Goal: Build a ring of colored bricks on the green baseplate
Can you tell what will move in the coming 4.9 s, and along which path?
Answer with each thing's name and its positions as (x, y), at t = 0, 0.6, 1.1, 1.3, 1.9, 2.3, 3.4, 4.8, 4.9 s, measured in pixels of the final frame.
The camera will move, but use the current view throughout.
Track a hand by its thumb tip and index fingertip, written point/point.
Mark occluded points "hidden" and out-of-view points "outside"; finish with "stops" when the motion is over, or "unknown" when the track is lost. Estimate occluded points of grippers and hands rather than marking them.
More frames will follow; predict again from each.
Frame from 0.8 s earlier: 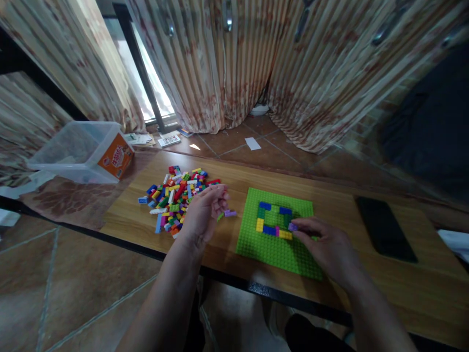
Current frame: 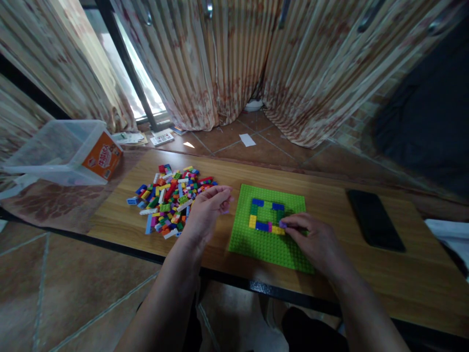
left hand: (234, 192)/(233, 192) (245, 199)/(246, 200) (291, 240)/(292, 238) (291, 242)/(293, 232) (289, 246)/(285, 225) (288, 248)/(284, 224) (290, 252)/(279, 225) (250, 209)/(248, 194) (248, 210)/(247, 194)
right hand: (287, 226)/(280, 225) (288, 222)/(286, 221) (285, 221)/(283, 229) (285, 221)/(282, 227) (285, 222)/(282, 227) (285, 222)/(282, 227) (284, 220)/(281, 226) (306, 207)/(299, 215) (307, 207)/(300, 212)

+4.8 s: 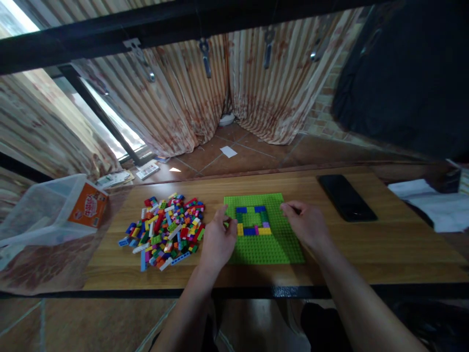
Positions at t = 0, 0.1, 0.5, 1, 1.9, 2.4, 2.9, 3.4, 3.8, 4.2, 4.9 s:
small purple brick: (214, 228) (214, 228) (214, 228) (214, 228) (214, 228) (214, 228) (214, 228) (214, 228) (215, 231) (212, 232) (262, 226)
left hand: (235, 220)/(231, 207) (234, 222)/(230, 207) (240, 226)/(236, 210) (239, 227)/(238, 210) (235, 225)/(232, 205) (238, 226)/(234, 207) (218, 214)/(218, 201) (176, 210)/(174, 200) (179, 216)/(181, 209) (197, 224)/(203, 220) (215, 225)/(221, 220)
right hand: (283, 205)/(281, 213) (284, 204)/(281, 210) (272, 212)/(266, 208) (272, 214)/(266, 209) (271, 215)/(267, 210) (270, 215)/(267, 211) (270, 212)/(271, 210) (219, 236)/(213, 232) (213, 234)/(207, 230) (212, 233)/(204, 230) (263, 226)/(258, 223)

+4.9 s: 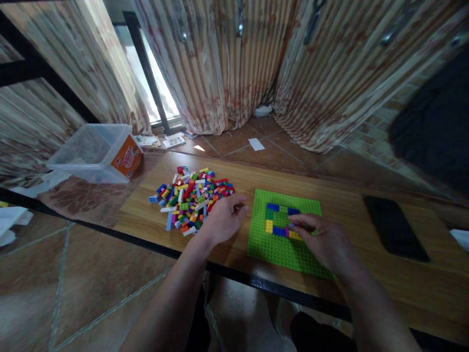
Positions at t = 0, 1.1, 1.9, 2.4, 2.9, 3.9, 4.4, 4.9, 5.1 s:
left hand: (247, 208)/(252, 205) (268, 227)/(273, 226) (273, 231)/(278, 229) (273, 231)/(278, 227) (273, 232)/(279, 227) (243, 205)/(252, 201) (205, 198)/(218, 191) (164, 204)/(167, 197) (172, 208)/(174, 201)
right hand: (294, 226)/(288, 221) (296, 229)/(284, 228) (297, 228)/(285, 218) (296, 228)/(286, 219) (296, 229)/(284, 223) (290, 231)/(295, 202) (289, 231)/(288, 205) (287, 229)/(285, 210) (286, 228)/(284, 210)

